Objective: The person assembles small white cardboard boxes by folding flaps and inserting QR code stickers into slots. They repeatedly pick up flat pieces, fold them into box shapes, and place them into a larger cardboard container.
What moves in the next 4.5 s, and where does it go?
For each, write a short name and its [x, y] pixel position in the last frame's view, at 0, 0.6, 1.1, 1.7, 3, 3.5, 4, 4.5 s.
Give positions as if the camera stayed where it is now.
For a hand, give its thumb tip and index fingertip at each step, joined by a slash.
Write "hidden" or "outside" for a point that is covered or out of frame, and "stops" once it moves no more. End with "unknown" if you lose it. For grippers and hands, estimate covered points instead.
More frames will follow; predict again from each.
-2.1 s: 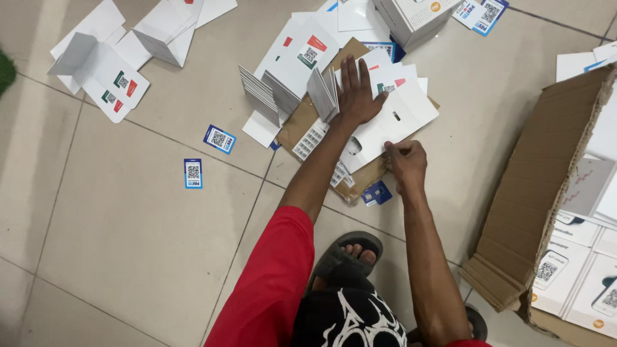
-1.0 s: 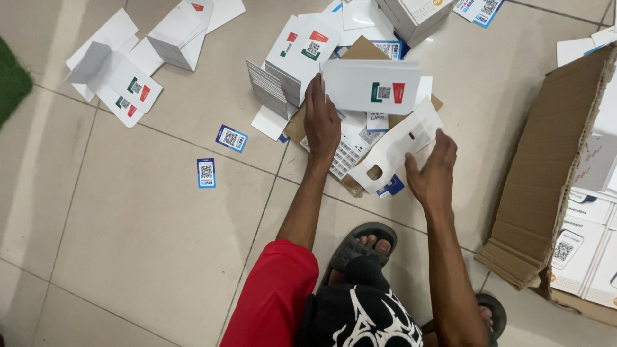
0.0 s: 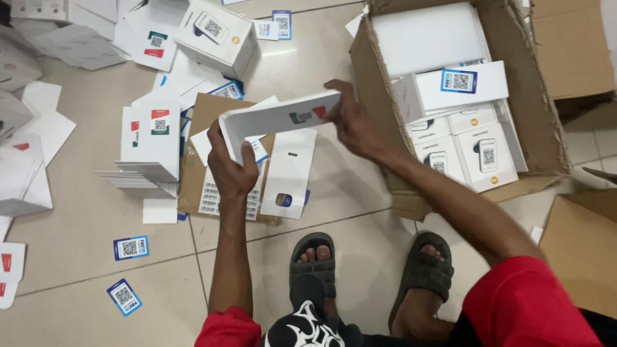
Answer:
stack of white folded QR stands: [278, 116] [495, 131] [459, 167] [441, 138] hidden hidden hidden hidden
stack of white folded QR stands: [154, 140] [154, 140] [154, 140] [154, 140] [154, 140] [154, 140] [161, 160] [169, 164]
white cardboard insert with cut-out holes: [289, 173] [289, 173] [289, 173] [289, 173] [300, 166] [298, 169] [294, 170] [291, 170]
flat brown cardboard with barcode label: [227, 164] [227, 164] [227, 164] [227, 164] [237, 144] [231, 146] stops
left hand: [245, 142]/[224, 115] [468, 147]/[441, 172] [444, 180]/[427, 154] [431, 190]/[423, 150] [280, 187]/[245, 171] [188, 178]/[113, 183] [174, 177]/[114, 179] [206, 190]/[185, 184]
right hand: [330, 113]/[331, 88] [541, 127]/[536, 114] [483, 166]/[482, 158] [469, 134]/[473, 128] [280, 176]/[247, 134] [276, 178]/[252, 126] stops

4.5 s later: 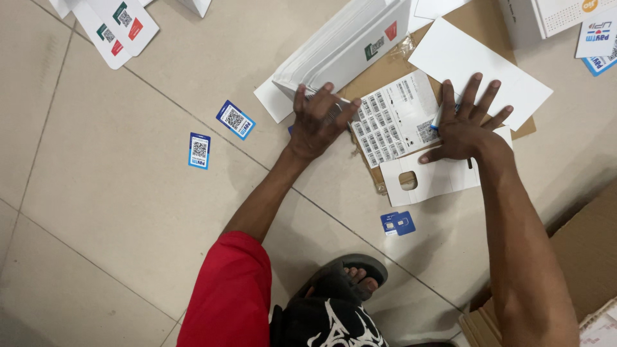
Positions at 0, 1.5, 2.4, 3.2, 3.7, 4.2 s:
stack of white folded QR stands: [347, 50] [384, 72] [385, 92] [420, 112] [515, 111] outside
white cardboard insert with cut-out holes: [442, 172] [447, 171] [457, 152] stops
left hand: [356, 117]/[358, 102] [373, 120]/[365, 86] [374, 152]/[380, 129] [371, 129]/[362, 90] [443, 120]/[457, 59] outside
right hand: [417, 162]/[453, 84] [422, 162]/[461, 85] [416, 101]/[413, 88] [453, 128]/[477, 116] [570, 136]/[609, 121] unknown

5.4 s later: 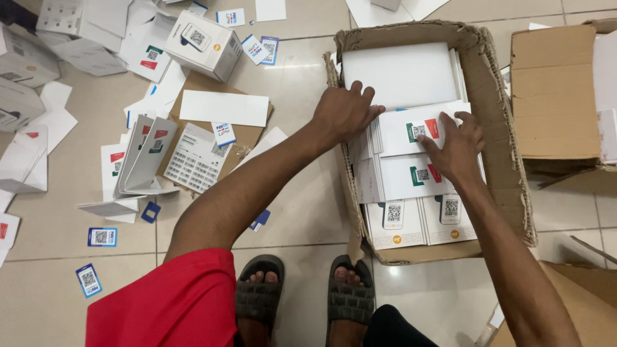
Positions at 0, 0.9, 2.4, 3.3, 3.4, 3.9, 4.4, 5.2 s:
stack of white folded QR stands: [147, 154] [100, 195] [185, 162] [503, 156] [534, 174] [444, 185] [435, 185] [415, 171]
left hand: [381, 109]/[361, 102] [173, 196]/[132, 201] [176, 185]/[172, 173] [402, 219]/[397, 187] [410, 221]/[409, 195] [402, 215]/[394, 190] [396, 215]/[387, 191] [266, 224]/[244, 211]
right hand: [419, 142]/[442, 118] [215, 175]/[209, 151] [229, 157]/[230, 155] [520, 162]/[578, 147] [550, 179]/[604, 163] [442, 200]/[480, 167] [425, 217]/[452, 168] [272, 217]/[278, 181]

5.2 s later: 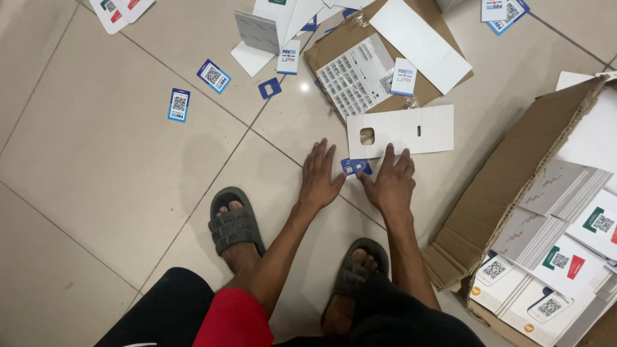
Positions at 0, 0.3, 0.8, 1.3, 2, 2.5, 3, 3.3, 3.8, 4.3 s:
stack of white folded QR stands: [265, 21] [265, 21] [253, 8] outside [323, 43] [386, 125] [369, 156] [380, 161] outside [551, 287]
white cardboard insert with cut-out holes: [400, 132] [391, 131] [397, 81] [383, 66] [384, 130] [371, 178] stops
flat brown cardboard with barcode label: [386, 63] [386, 63] [386, 63] [366, 46] [371, 101] [363, 105] stops
plain white rectangular card: [420, 44] [420, 44] [420, 44] [420, 44] [400, 75] [391, 104] stops
left hand: [344, 175]/[331, 146] [337, 142]/[324, 114] [274, 57]/[210, 25] [276, 44]/outside [300, 84]/[279, 31] [331, 121]/[345, 94] [346, 158]/[341, 111] [339, 137]/[346, 111] [527, 312]/[550, 271] [503, 319]/[529, 287]
right hand: [358, 177]/[391, 147] [356, 148]/[376, 122] [360, 93]/[377, 77] [361, 53]/[416, 7] [375, 136]/[429, 85] [426, 136]/[425, 134] [387, 180]/[401, 162] [402, 191]/[448, 177] outside [545, 305]/[601, 323]

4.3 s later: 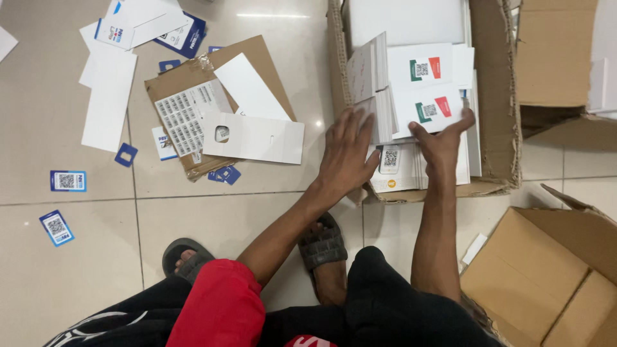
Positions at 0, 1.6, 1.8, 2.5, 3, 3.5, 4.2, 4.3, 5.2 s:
stack of white folded QR stands: hidden hidden hidden hidden outside [180, 65] [193, 85] [165, 83] [224, 87]
white cardboard insert with cut-out holes: [253, 138] [202, 108] [193, 91] [205, 93] [204, 99] [239, 142] [262, 139] [259, 124] [269, 136]
flat brown cardboard with barcode label: [220, 104] [196, 70] [200, 68] [206, 65] [203, 71] [238, 122] [252, 152] stops
plain white rectangular card: [249, 89] [231, 60] [237, 56] [240, 65] [235, 65] [267, 101] [294, 151] stops
left hand: [377, 154]/[370, 116] [168, 136]/[155, 122] [137, 84]/[123, 66] unknown
right hand: [418, 125]/[460, 106] [211, 127]/[218, 88] [189, 96]/[209, 71] [177, 66]/[200, 56] [183, 73]/[202, 62] [223, 129]/[242, 103] [251, 117]/[268, 96] [260, 104]/[266, 85] [240, 108]/[263, 68]

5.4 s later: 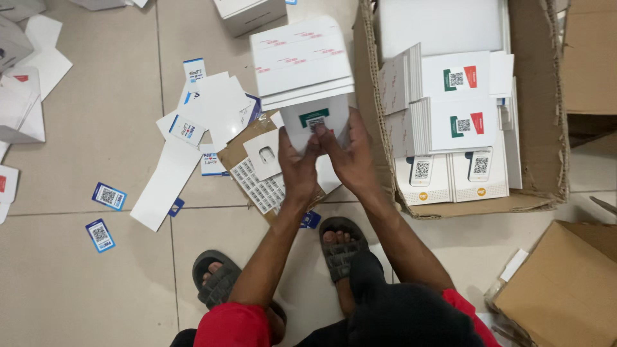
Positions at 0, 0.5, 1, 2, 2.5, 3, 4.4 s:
stack of white folded QR stands: [307, 87] [531, 170] [453, 171] [430, 144] stops
white cardboard insert with cut-out holes: [268, 154] [268, 154] [268, 154] [268, 154] [231, 158] [203, 118] [129, 103]
flat brown cardboard with barcode label: [270, 173] [270, 173] [270, 173] [270, 173] [276, 164] [266, 157] [266, 157]
plain white rectangular card: [320, 158] [320, 158] [320, 158] [320, 158] [294, 152] [227, 150] [227, 150]
long white cardboard strip: [166, 183] [166, 183] [166, 183] [166, 183] [166, 183] [165, 183] [187, 136]
bunch of loose white sheets: [220, 106] [220, 106] [220, 106] [220, 106] [220, 106] [220, 106] [220, 83]
left hand: [316, 136]/[306, 120] [413, 178]/[404, 147] [422, 220]/[395, 157] [369, 191]/[350, 133] [254, 190]/[207, 170] [183, 174]/[146, 177] [188, 150]/[145, 146]
right hand: [318, 126]/[324, 107] [564, 182]/[567, 143] [472, 169]/[476, 138] [424, 152]/[428, 137] [275, 175]/[269, 126] [241, 113]/[259, 95] [190, 113]/[201, 85]

